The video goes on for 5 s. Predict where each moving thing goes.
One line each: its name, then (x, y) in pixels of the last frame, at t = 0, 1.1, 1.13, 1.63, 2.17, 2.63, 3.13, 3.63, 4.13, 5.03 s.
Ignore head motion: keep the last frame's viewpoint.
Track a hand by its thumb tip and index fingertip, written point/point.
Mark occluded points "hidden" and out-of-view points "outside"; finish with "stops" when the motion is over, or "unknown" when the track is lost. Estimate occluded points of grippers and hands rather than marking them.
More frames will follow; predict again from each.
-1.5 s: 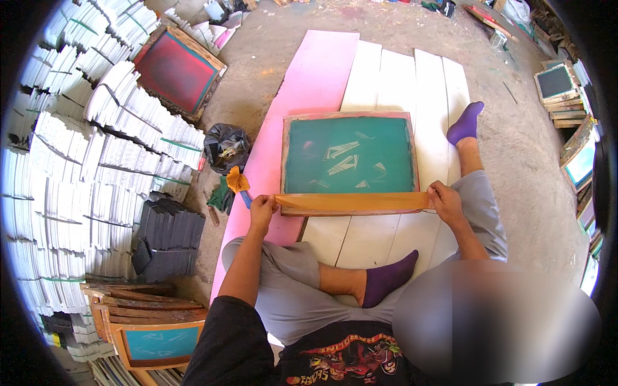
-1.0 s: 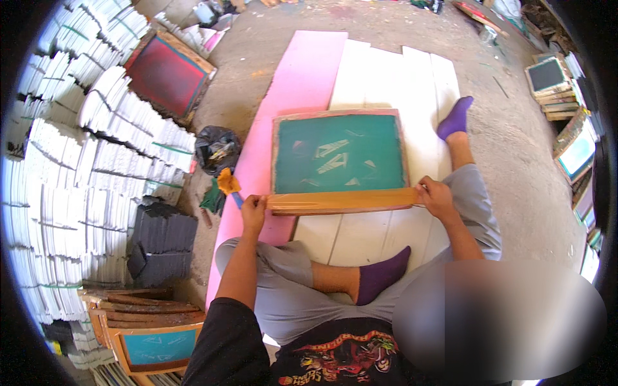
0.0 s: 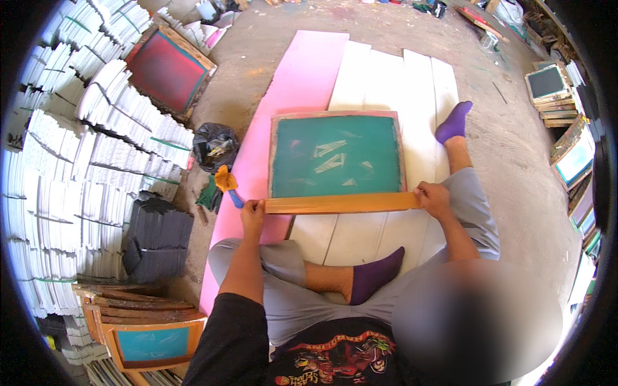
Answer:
left hand: (264, 198)/(264, 202) (260, 198)/(258, 200) (260, 198)/(258, 200) (267, 201)/(266, 203) (265, 199)/(264, 202) (264, 200)/(263, 202) (268, 200)/(267, 202) (268, 203)/(260, 197) (276, 187)/(260, 180) (275, 188)/(260, 180)

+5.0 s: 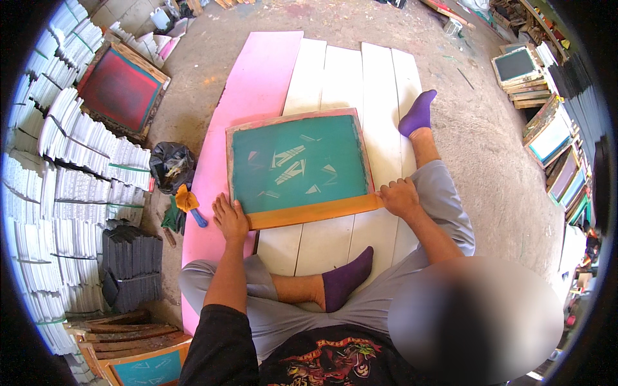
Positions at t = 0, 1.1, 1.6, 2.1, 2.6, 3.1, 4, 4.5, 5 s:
roll of brown packing tape: (381, 199) (379, 200) (379, 195) (406, 194) (406, 194) (406, 194) (395, 192) (392, 192) (398, 196)
blue utility knife: (198, 217) (198, 217) (198, 217) (198, 217) (202, 213) (260, 187) (401, 183) (390, 221) (387, 209)
left hand: (237, 201)/(221, 194) (380, 229)/(378, 203) (384, 225)/(380, 204) (386, 225)/(382, 210) (373, 219)/(367, 202) (387, 228)/(382, 210) (375, 193)/(379, 189) (379, 196)/(377, 191) (384, 198)/(380, 194)
right hand: (380, 194)/(387, 193) (378, 195)/(385, 195) (373, 189)/(379, 183) (263, 209)/(249, 198) (215, 228)/(208, 220) (266, 196)/(266, 191) (391, 194)/(404, 183) (387, 234)/(393, 222) (381, 224)/(389, 211)

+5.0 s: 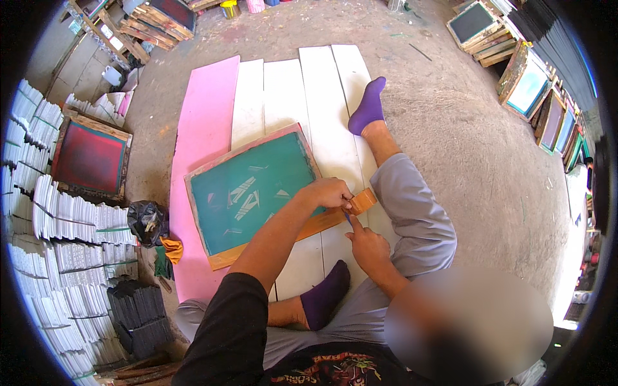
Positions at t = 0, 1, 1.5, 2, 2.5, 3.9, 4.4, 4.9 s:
roll of brown packing tape: (363, 201) (364, 201) (363, 201) (363, 198) (350, 152) stops
blue utility knife: (350, 220) (350, 219) (349, 219) (355, 232) (354, 212) (375, 228) stops
left hand: (348, 207)/(344, 203) (347, 207)/(348, 204) (346, 207)/(348, 204) (352, 201)/(353, 197) (342, 163)/(342, 159) (205, 244)/(209, 245) stops
right hand: (348, 236)/(355, 220) (347, 232)/(352, 216) (346, 232)/(350, 215) (353, 244)/(357, 229) (355, 230)/(366, 216) (344, 204)/(345, 210) stops

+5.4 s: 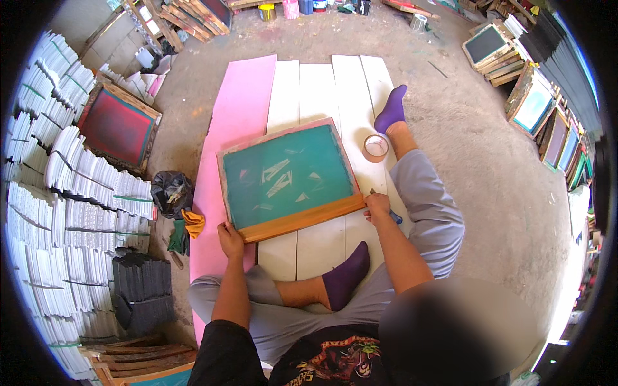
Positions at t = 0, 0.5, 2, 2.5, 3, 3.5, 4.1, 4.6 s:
strip of brown tape: (303, 219) (303, 218) (308, 215) (308, 215) (311, 195) (303, 198) (293, 203) (292, 219)
left hand: (227, 223)/(227, 224) (225, 227)/(221, 225) (283, 219)/(275, 206) (245, 224)/(239, 218) (304, 221)/(305, 207) (250, 242)/(249, 240) (220, 232)/(223, 232) (221, 236)/(223, 236)
right hand: (364, 197)/(366, 197) (373, 188)/(376, 188) (377, 188)/(374, 195) (372, 183)/(375, 183) (335, 161)/(341, 159) (380, 128)/(381, 131) (370, 164)/(370, 162) (358, 187)/(361, 194)

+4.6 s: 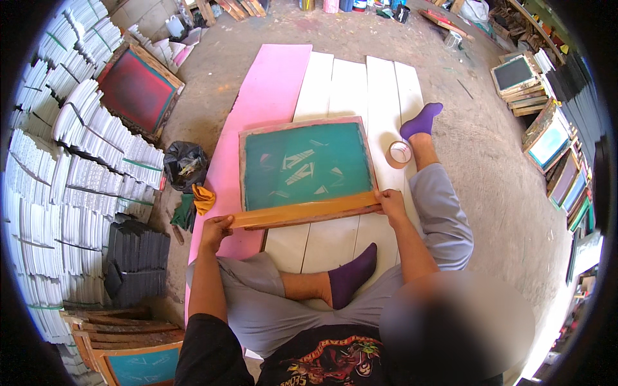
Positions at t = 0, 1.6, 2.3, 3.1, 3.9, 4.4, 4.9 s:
right hand: (376, 190)/(377, 197) (383, 194)/(384, 199) (383, 194)/(386, 198) (383, 197)/(385, 201) (381, 195)/(382, 202) (382, 197)/(383, 203) (392, 193)/(392, 197)

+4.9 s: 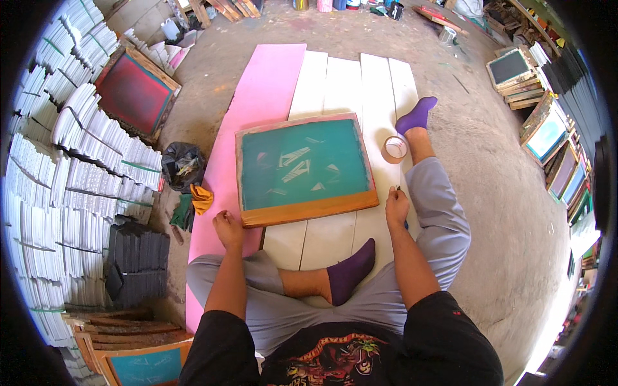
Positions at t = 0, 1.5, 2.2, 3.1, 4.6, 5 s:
orange cloth: (201, 199) (201, 196) (243, 207) (276, 213) (355, 197) (373, 192)
left hand: (229, 212)/(224, 211) (211, 208)/(205, 208) (235, 207)/(236, 208) (249, 213)/(248, 214) (250, 220)/(243, 216) (248, 219)/(243, 216)
right hand: (389, 189)/(390, 193) (267, 208)/(269, 190) (259, 207)/(252, 202) (283, 228)/(279, 217) (352, 211)/(349, 199) (370, 204)/(369, 192)

